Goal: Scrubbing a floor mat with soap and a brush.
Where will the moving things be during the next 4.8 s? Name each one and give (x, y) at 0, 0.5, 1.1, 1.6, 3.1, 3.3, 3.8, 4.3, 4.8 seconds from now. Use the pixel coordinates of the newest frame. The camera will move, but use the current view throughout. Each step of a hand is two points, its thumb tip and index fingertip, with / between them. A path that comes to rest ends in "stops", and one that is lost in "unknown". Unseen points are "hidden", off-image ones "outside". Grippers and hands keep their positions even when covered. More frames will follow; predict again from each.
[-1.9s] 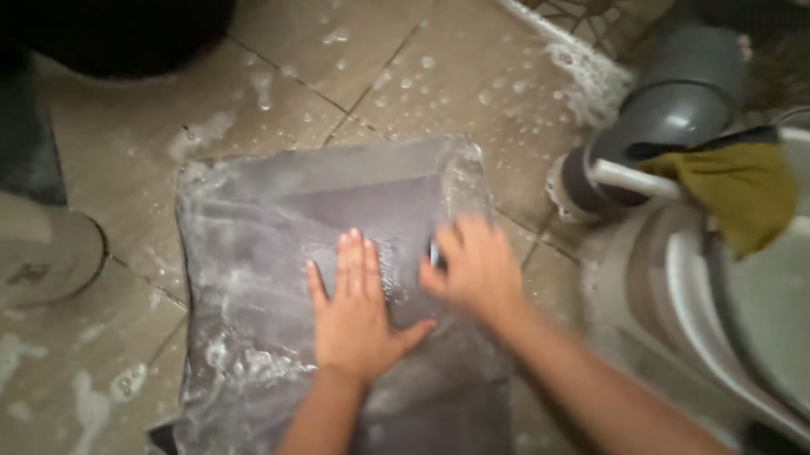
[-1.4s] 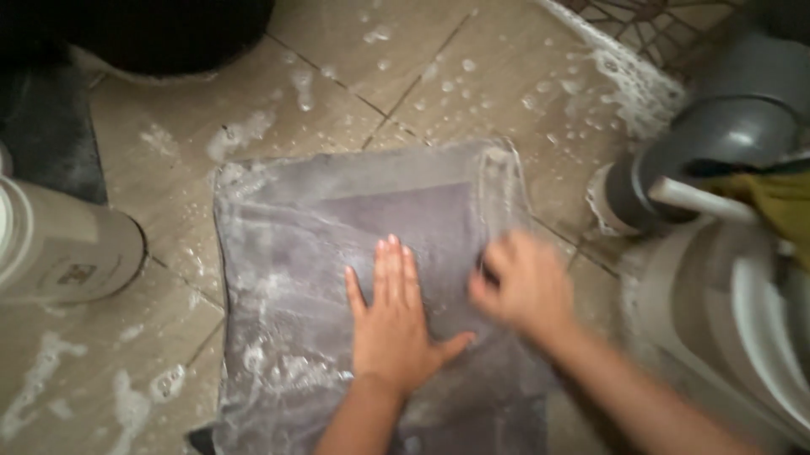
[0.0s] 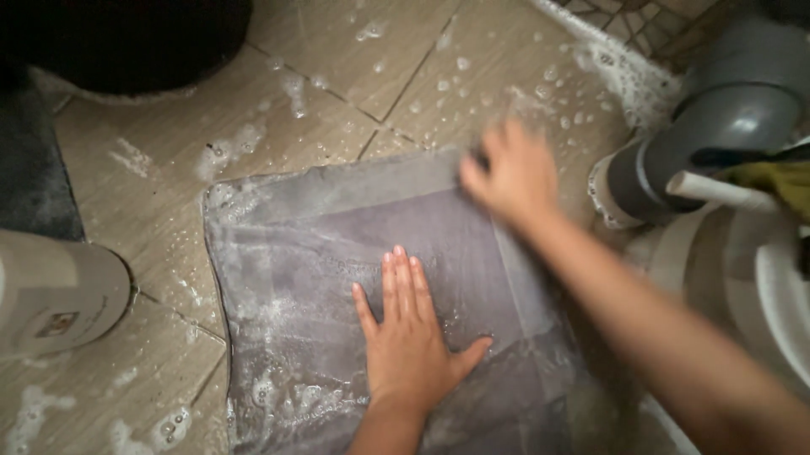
dark scrub brush: (483, 162) (484, 107) (477, 114) (484, 207) (391, 300) (372, 324) (356, 404) (288, 335) (232, 308)
left hand: (485, 340)/(409, 251) (483, 332)/(406, 245) (480, 340)/(403, 254) (484, 345)/(403, 255) (316, 345)/(268, 289) (311, 347)/(268, 292) (270, 347)/(213, 300) (225, 371)/(178, 313) (248, 444)/(141, 361)
right hand: (468, 174)/(489, 157) (467, 133)/(486, 122) (460, 132)/(479, 124) (468, 210)/(484, 190) (376, 307)/(393, 280) (358, 328)/(369, 300) (337, 398)/(342, 363) (284, 344)/(288, 312) (213, 324)/(227, 290)

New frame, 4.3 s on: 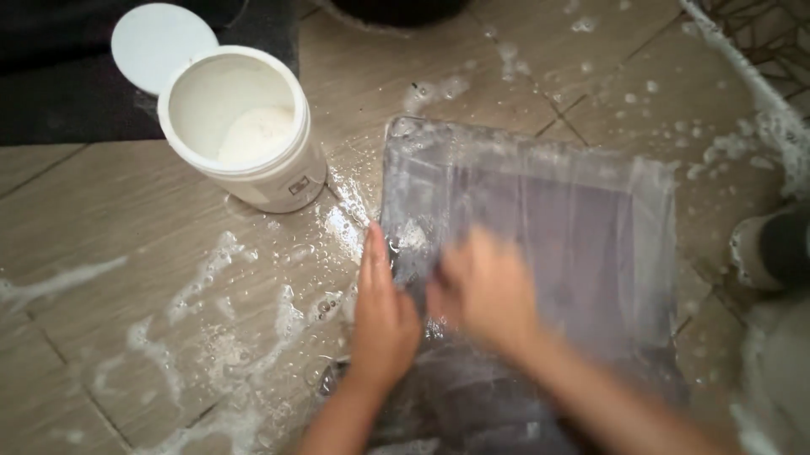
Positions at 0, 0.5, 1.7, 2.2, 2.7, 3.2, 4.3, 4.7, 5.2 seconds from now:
dark scrub brush: (445, 281) (413, 240) (398, 317) (433, 291) (461, 230) (539, 166) (557, 155) (424, 127) (390, 130)
left hand: (392, 292)/(368, 229) (399, 360)/(336, 258) (387, 385)/(330, 262) (417, 327)/(383, 238) (446, 285)/(395, 194) (449, 275)/(391, 183) (446, 271)/(390, 178) (445, 270)/(388, 176) (446, 277)/(390, 181)
right hand: (438, 288)/(453, 261) (394, 249)/(413, 224) (385, 324)/(394, 293) (410, 282)/(423, 250) (446, 230)/(462, 201) (534, 148)/(555, 150) (553, 126)/(566, 132) (422, 138)/(439, 131) (389, 129)/(417, 117)

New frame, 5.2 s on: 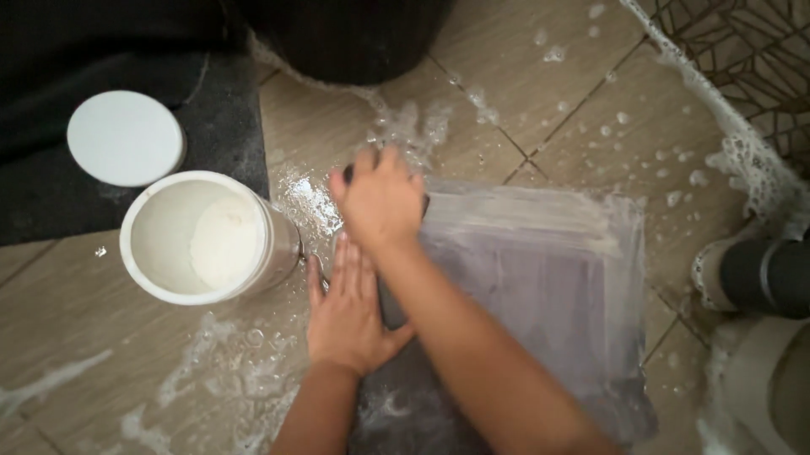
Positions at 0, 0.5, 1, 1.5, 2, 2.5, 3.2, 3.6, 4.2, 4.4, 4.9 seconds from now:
dark scrub brush: (361, 179) (408, 261) (411, 250) (457, 295) (481, 330) (527, 359) (620, 186) (575, 313) (539, 245) (535, 226) (470, 193)
left hand: (423, 325)/(363, 237) (421, 321)/(358, 237) (419, 324)/(361, 238) (388, 294)/(362, 240) (386, 288)/(360, 234) (386, 288)/(361, 235) (385, 288)/(360, 233) (384, 282)/(359, 229) (386, 284)/(360, 229) (382, 285)/(356, 232) (382, 291)/(357, 237)
right hand: (360, 180)/(386, 164) (396, 238)/(413, 231) (395, 232)/(411, 212) (448, 290)/(458, 272) (481, 310)/(492, 304) (519, 343)/(530, 332) (605, 195)/(616, 197) (568, 292)/(580, 289) (533, 247)/(549, 244) (519, 238)/(531, 231) (453, 202)/(470, 196)

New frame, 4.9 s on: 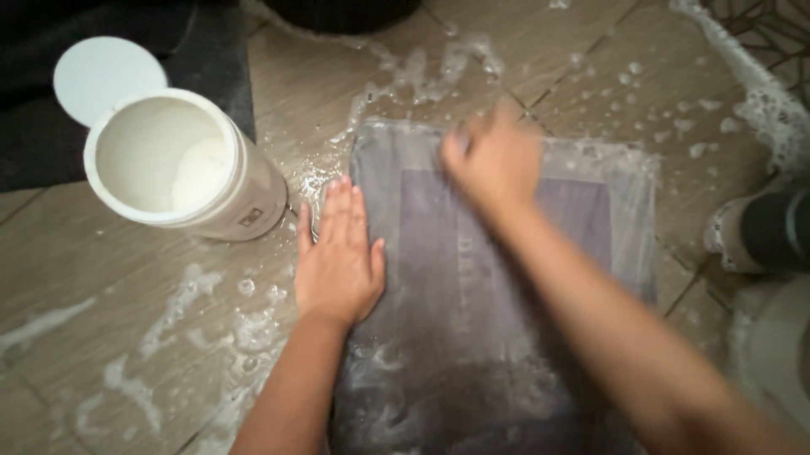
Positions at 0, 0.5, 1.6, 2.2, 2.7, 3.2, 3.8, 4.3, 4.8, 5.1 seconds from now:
dark scrub brush: (464, 143) (404, 113) outside outside outside outside outside outside outside (764, 269)
left hand: (376, 241)/(350, 186) (350, 244)/(323, 196) (332, 254)/(308, 218) (609, 288)/(595, 232) (574, 262)/(560, 204) (524, 259)/(491, 198) (598, 286)/(577, 222) (593, 286)/(572, 220) (457, 244)/(437, 186) (356, 246)/(318, 199)
right hand: (447, 152)/(466, 147) (398, 118)/(418, 113) outside outside/(800, 220) unknown

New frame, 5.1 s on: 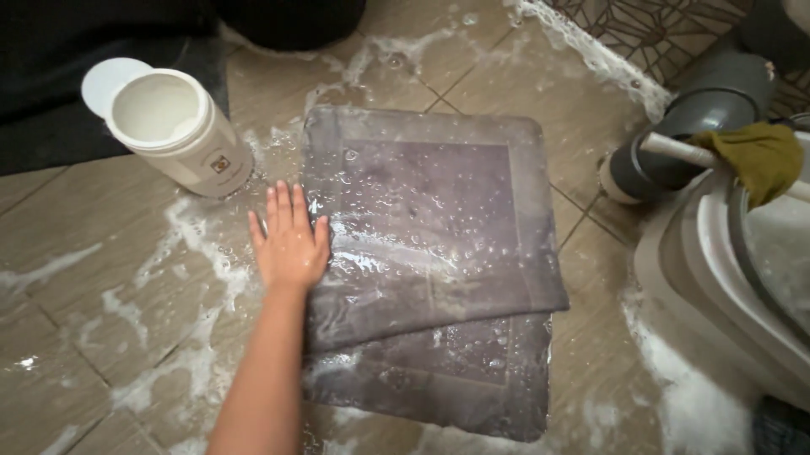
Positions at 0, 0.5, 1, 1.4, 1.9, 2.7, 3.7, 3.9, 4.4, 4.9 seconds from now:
gray-purple floor mat: (428, 268) (428, 268) (428, 268) (428, 268) (428, 268) (435, 268) (437, 241) (450, 206) (443, 187) (443, 187)
dark scrub brush: (603, 198) (534, 187) (423, 165) (296, 151) (317, 157) hidden (622, 257) (615, 255) (599, 252) (390, 277)
left hand: (323, 217)/(293, 184) (320, 233)/(296, 191) (329, 248)/(293, 196) (335, 249)/(298, 196) (335, 239)/(296, 183) (340, 190)/(324, 185) (413, 253)/(387, 209) (423, 222)/(390, 177) (378, 277)/(347, 227) (344, 325)/(296, 265)

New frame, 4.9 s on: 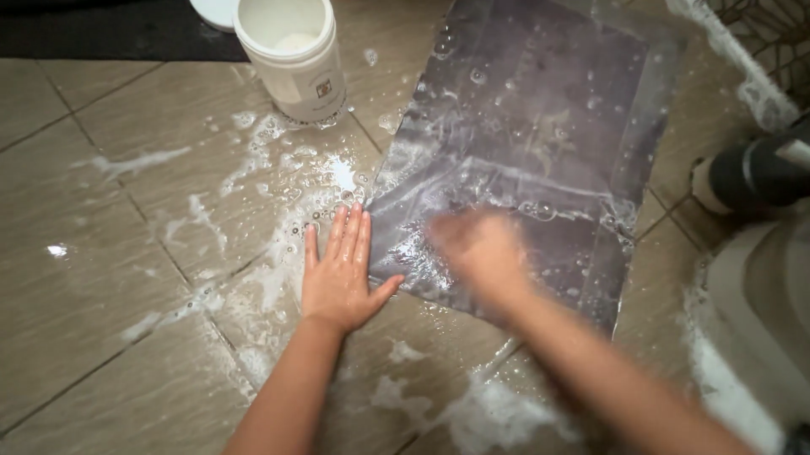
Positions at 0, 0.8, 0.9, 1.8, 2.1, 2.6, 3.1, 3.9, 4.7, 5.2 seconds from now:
dark scrub brush: (453, 238) (447, 172) (390, 252) (384, 197) (431, 53) (422, 109) (420, 153) (510, 240) (547, 257) (596, 250)
left hand: (400, 277)/(362, 211) (406, 282)/(349, 208) (407, 280)/(348, 209) (397, 283)/(341, 216) (395, 283)/(339, 215) (396, 276)/(339, 211) (361, 264)/(319, 222) (386, 235)/(357, 201) (394, 230)/(356, 200) (393, 235)/(358, 203)
right hand: (434, 227)/(454, 228) (453, 162)/(465, 167) (367, 260)/(386, 260) (393, 144)/(410, 146) (418, 74)/(438, 73) (418, 123)/(423, 110) (428, 136)/(430, 146) (496, 239)/(518, 251) (536, 258)/(561, 268) (582, 250)/(594, 244)

